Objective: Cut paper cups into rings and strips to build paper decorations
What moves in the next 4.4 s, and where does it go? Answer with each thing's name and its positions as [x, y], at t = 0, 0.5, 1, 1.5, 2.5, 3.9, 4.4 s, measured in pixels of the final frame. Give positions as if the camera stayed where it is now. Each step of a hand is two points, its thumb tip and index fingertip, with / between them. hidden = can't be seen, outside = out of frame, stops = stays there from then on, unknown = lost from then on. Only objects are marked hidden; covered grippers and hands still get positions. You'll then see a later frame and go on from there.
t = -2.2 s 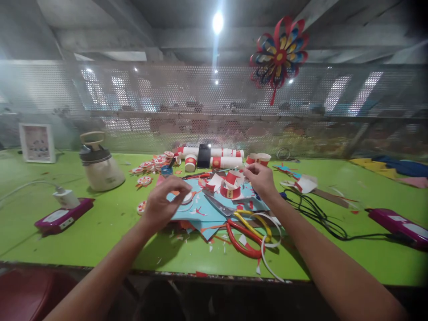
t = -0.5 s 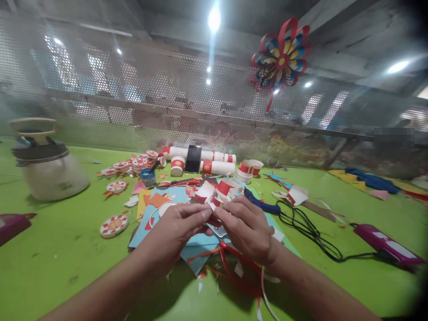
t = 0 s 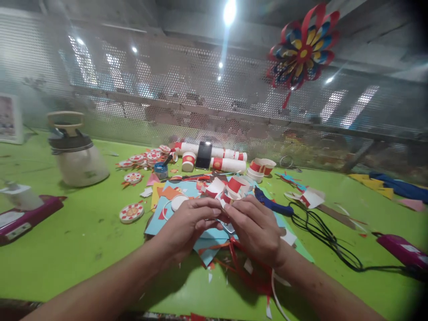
red and white paper cup base: [178, 203] [178, 203] [178, 203] [180, 196] [182, 188] hidden [200, 194]
small red and white paper scrap: [223, 204] [235, 199] [207, 205] [207, 205] hidden hidden hidden
left hand: [226, 213]/[227, 209] [233, 241]/[232, 250] [183, 198]/[184, 188] [185, 200]/[186, 189] [186, 188]/[188, 181] unknown
right hand: [231, 216]/[223, 211] [231, 197]/[234, 204] [209, 207]/[214, 213] [211, 205]/[210, 212] [212, 212]/[207, 215] [294, 199]/[293, 196] [278, 205]/[276, 197]

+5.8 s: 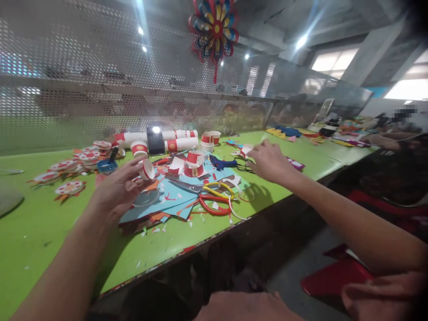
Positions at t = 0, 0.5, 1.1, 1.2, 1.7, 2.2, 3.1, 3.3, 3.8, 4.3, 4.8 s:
red and white paper cup base: [147, 170] [147, 171] [150, 173] [154, 173] [157, 175] [155, 174] [143, 164] [144, 160] [131, 152] [138, 155] [142, 155]
scissors with red and yellow handles: [202, 192] [202, 192] [202, 192] [202, 192] [202, 192] [202, 192] [208, 186] [212, 175] [187, 162] [197, 175] [194, 176]
wide curled white paper strip: [227, 187] [228, 185] [261, 165] [276, 225] hidden hidden hidden hidden hidden hidden hidden
thin white cup rim strip: [233, 210] [233, 210] [233, 210] [233, 210] [237, 208] [274, 236] hidden hidden hidden hidden hidden
left hand: [149, 163]/[149, 158] [148, 167]/[149, 158] [151, 170]/[154, 163] [152, 170]/[155, 162] [157, 171]/[159, 164] [155, 169]/[157, 163] [140, 164]/[143, 148] [143, 165]/[141, 144] [140, 160]/[130, 143] [147, 162]/[136, 144] [142, 158]/[136, 145]
right hand: [239, 165]/[239, 168] [234, 185]/[233, 179] [264, 175]/[261, 178] [290, 211]/[287, 205] [240, 213]/[237, 211] [290, 237]/[295, 249] [217, 194]/[205, 185] [217, 190]/[207, 179] [199, 171]/[185, 168] [202, 193]/[192, 179] [198, 187]/[192, 182]

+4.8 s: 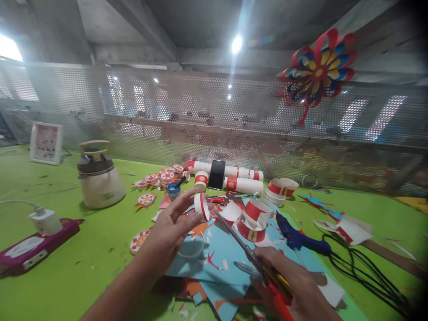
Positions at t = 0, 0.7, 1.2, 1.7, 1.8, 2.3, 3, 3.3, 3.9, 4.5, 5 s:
red and white paper cup base: [202, 207] [203, 213] [200, 210] [205, 211] [205, 211] [202, 211] [201, 214] [202, 215] [201, 217] stops
scissors with red and yellow handles: [258, 265] [246, 273] [257, 267] [260, 275] [257, 274] [252, 277] [262, 282] [261, 285] stops
left hand: [201, 212]/[201, 191] [194, 206]/[203, 193] [204, 218]/[205, 195] [207, 222]/[207, 193] [207, 223]/[207, 193] [203, 223]/[204, 200] [203, 222]/[209, 203] [204, 225]/[213, 201] [199, 230]/[213, 205] [197, 231]/[212, 206] [197, 232]/[212, 207]
right hand: [258, 280]/[250, 262] [261, 300]/[243, 264] [257, 286]/[246, 256] [250, 298]/[243, 267] [249, 301]/[243, 264] [251, 301]/[242, 262] [255, 296]/[243, 275] [254, 297]/[243, 278] [256, 301]/[241, 278] [254, 304]/[240, 277] [254, 305]/[241, 273]

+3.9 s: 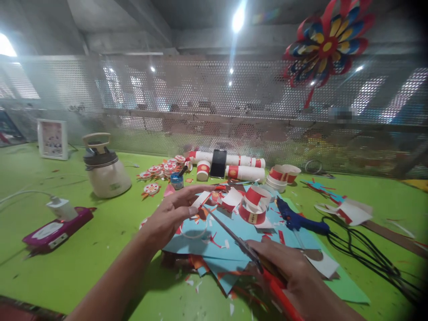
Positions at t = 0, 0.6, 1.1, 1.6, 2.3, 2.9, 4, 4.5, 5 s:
left hand: [200, 212]/[213, 189] [197, 213]/[211, 191] [197, 214]/[212, 192] [200, 212]/[212, 192] [192, 210]/[204, 188] [192, 216]/[209, 190] [194, 217]/[210, 193] [194, 219]/[210, 195] [200, 215]/[207, 192]
right hand: [253, 272]/[240, 254] [252, 275]/[240, 253] [252, 275]/[240, 250] [253, 275]/[240, 249] [254, 269]/[245, 265] [260, 283]/[241, 260] [257, 278]/[238, 265] unknown

